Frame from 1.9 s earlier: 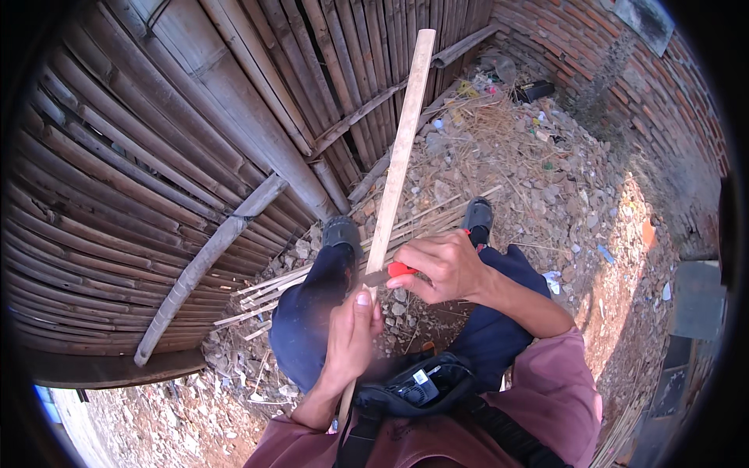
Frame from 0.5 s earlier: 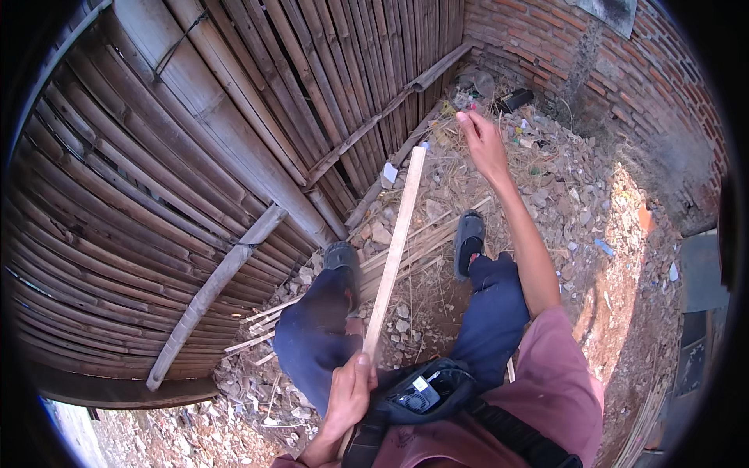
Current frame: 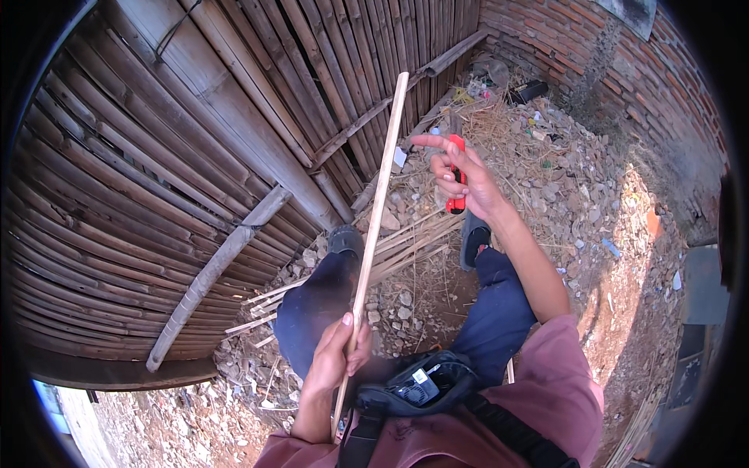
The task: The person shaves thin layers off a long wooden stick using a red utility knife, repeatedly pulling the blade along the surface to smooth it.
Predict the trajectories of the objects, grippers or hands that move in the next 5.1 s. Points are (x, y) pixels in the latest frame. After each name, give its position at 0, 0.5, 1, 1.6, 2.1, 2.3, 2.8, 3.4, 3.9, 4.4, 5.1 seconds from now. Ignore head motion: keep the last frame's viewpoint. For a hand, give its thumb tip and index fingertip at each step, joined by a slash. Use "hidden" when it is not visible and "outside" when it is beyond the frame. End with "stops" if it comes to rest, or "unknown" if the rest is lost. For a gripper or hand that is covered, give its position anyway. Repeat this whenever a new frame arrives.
long flat wooden stick: (369, 252) (398, 239) (377, 227) (366, 220) (364, 223) (363, 223) (360, 219) (356, 224) (367, 236) (364, 231) (377, 250)
red utility knife: (456, 171) (463, 172) (441, 178) (389, 268) (386, 269) (385, 269) (382, 266) (381, 258) (435, 182) (390, 271) (452, 165)
left hand: (345, 311)/(361, 339) (376, 308)/(381, 314) (364, 292)/(371, 309) (383, 303)/(375, 280) (369, 288)/(370, 279) (362, 284)/(369, 282) (357, 278)/(370, 286) (359, 274)/(372, 277) (364, 284)/(369, 307) (380, 294)/(379, 284) (379, 297)/(375, 301)
right hand: (449, 140)/(414, 144) (438, 163)/(422, 148) (437, 184)/(425, 177) (374, 290)/(389, 265) (371, 287)/(387, 267) (370, 283)/(386, 266) (367, 278)/(388, 264) (365, 272)/(385, 254) (421, 189)/(426, 187) (377, 288)/(385, 268) (427, 170)/(442, 169)

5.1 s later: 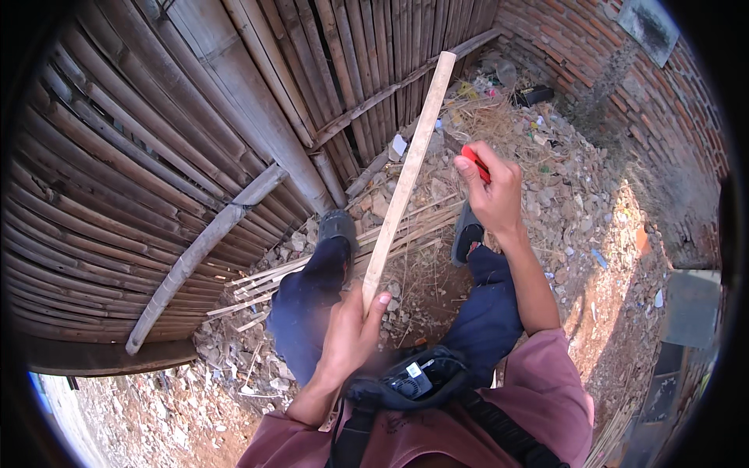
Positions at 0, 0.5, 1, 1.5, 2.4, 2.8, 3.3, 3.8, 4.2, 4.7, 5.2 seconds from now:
long flat wooden stick: (384, 242) (378, 232) (378, 235) (390, 264) (354, 255) (381, 227) (406, 230) (418, 239) (412, 243) (413, 248) (417, 247)
red utility knife: (475, 164) (402, 259) (412, 236) (464, 153) (480, 117) (458, 218) (422, 291) (444, 275) (430, 299) (420, 310) (423, 307)
left hand: (383, 293)/(377, 296) (378, 283)/(376, 279) (375, 288)/(371, 287) (381, 322)/(374, 323) (349, 322)/(352, 337) (372, 297)/(372, 310) (397, 315)/(390, 314) (402, 322)/(390, 318) (397, 328)/(383, 323) (394, 330)/(387, 320) (394, 324)/(389, 318)
right hand: (450, 165)/(462, 166) (390, 275)/(397, 257) (395, 248)/(409, 235) (447, 154)/(453, 152) (468, 116)/(470, 120) (442, 227)/(439, 217) (403, 312)/(415, 285) (420, 288)/(434, 269) (414, 311)/(426, 290) (407, 327)/(416, 303) (411, 322)/(420, 300)

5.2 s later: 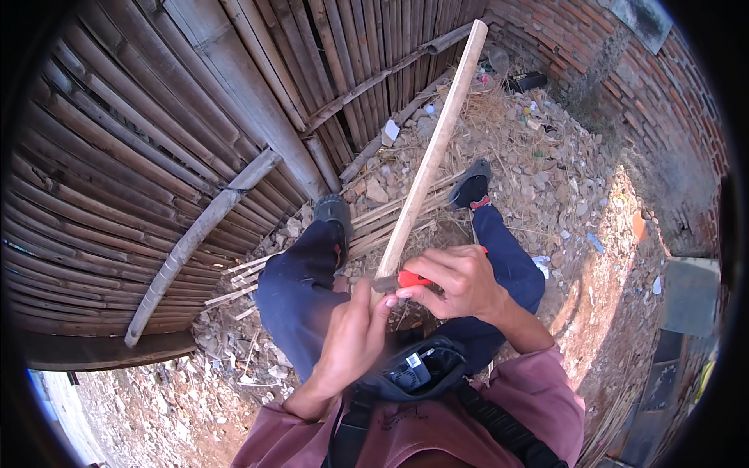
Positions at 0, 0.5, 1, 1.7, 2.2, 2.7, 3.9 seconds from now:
long flat wooden stick: (406, 219) (412, 212) (406, 215) (389, 234) (407, 215) (413, 215) (401, 214)
red utility knife: (414, 277) (418, 269) (426, 252) (497, 162) (422, 267) (419, 270) (416, 272)
left hand: (386, 296)/(380, 291) (388, 287)/(387, 282) (390, 282)/(388, 271) (376, 292)/(382, 277) (380, 285)/(395, 282) (384, 282)/(390, 290) (362, 282)/(381, 306)
right hand: (402, 293)/(410, 270) (405, 282)/(415, 265) (407, 264)/(420, 249) (492, 165)/(490, 154) (404, 281)/(416, 258) (400, 282)/(413, 260) (396, 286)/(411, 266)

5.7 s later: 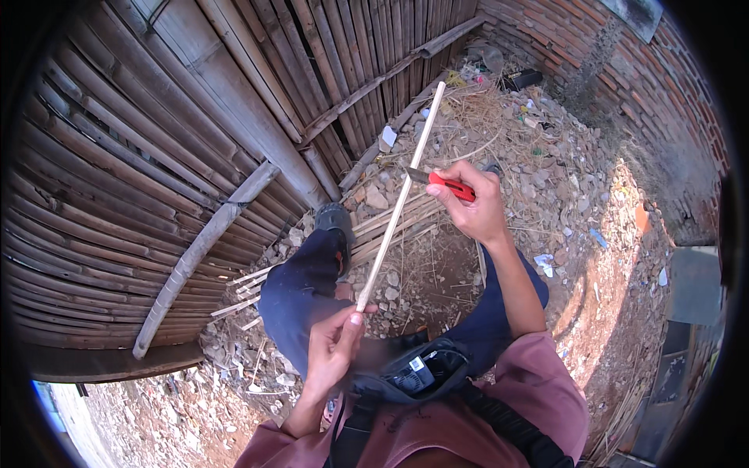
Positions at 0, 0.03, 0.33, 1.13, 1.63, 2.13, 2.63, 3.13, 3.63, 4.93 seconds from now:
long flat wooden stick: (384, 248) (384, 248) (391, 251) (365, 257) (348, 268) (381, 232) (391, 218) (395, 220) (404, 223) (389, 218)
red utility knife: (448, 185) (451, 182) (458, 170) (427, 163) (445, 179) (461, 192) (416, 271) (406, 280) (404, 282) (402, 285)
left hand: (358, 316)/(373, 307) (358, 316)/(373, 307) (363, 323)/(375, 313) (350, 319)/(363, 311) (327, 331)/(352, 330) (353, 283)/(376, 289) (362, 281)/(381, 285) (378, 290)/(385, 295) (374, 286)/(377, 288) (374, 289)/(379, 288)
right hand: (431, 186)/(443, 178) (431, 184)/(443, 175) (439, 172)/(449, 165) (408, 166)/(419, 159) (472, 156)/(481, 156) (461, 198)/(452, 196) (401, 282)/(405, 265) (390, 293)/(395, 270) stops

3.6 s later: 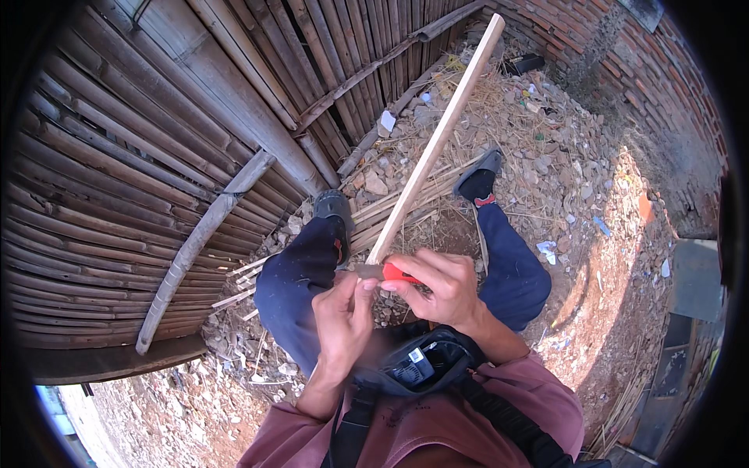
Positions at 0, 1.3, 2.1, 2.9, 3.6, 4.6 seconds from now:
long flat wooden stick: (400, 211) (385, 206) (400, 210) (391, 218) (395, 230) (360, 250)
red utility knife: (400, 273) (398, 275) (399, 274) (408, 254) (421, 240) (382, 219)
left hand: (369, 276)/(373, 278) (369, 279)/(375, 278) (373, 279)/(375, 273) (379, 282)/(377, 265) (377, 292)/(372, 286) (364, 268)/(354, 277)
right hand: (385, 285)/(392, 259) (383, 287)/(388, 261) (388, 286)/(391, 261) (394, 267)/(410, 251) (418, 240)/(416, 226) (383, 220)/(383, 221)

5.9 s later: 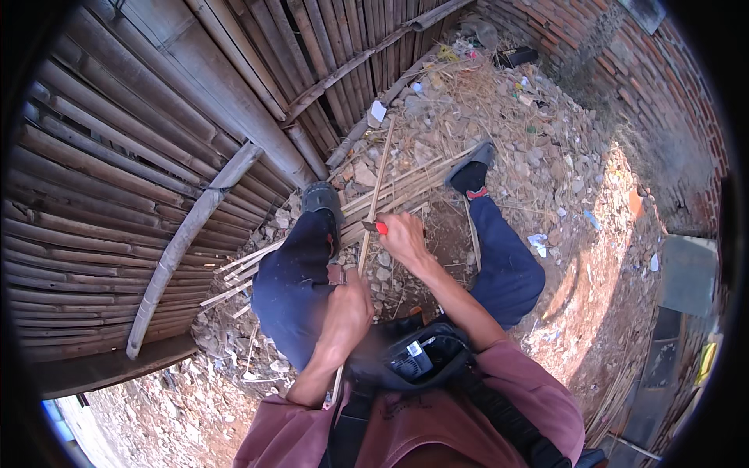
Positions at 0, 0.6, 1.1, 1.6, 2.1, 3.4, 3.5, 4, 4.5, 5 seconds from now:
long flat wooden stick: (365, 248) (373, 238) (388, 248) (390, 237) (407, 214) (423, 241) (411, 245) (397, 218) (404, 219) (397, 219)
red utility knife: (382, 228) (444, 189) (429, 226) (443, 224) (425, 266) (510, 194) (530, 165) (416, 275) (413, 274) (410, 270)
left hand: (366, 279)/(357, 283) (367, 286)/(359, 287) (372, 298)/(370, 300) (378, 283)/(384, 294) (373, 282)/(388, 298) (378, 313)/(393, 323) (370, 314)/(385, 326) (357, 286)/(386, 306) (364, 289)/(382, 310) (364, 288)/(376, 309)
right hand: (383, 227)/(380, 225) (439, 187)/(437, 194) (415, 203)/(403, 200) (420, 224)/(425, 200) (404, 281)/(419, 257) (495, 178)/(502, 183) (518, 167)/(523, 172) (393, 289)/(411, 268) (392, 285)/(407, 266) (390, 281)/(408, 264)

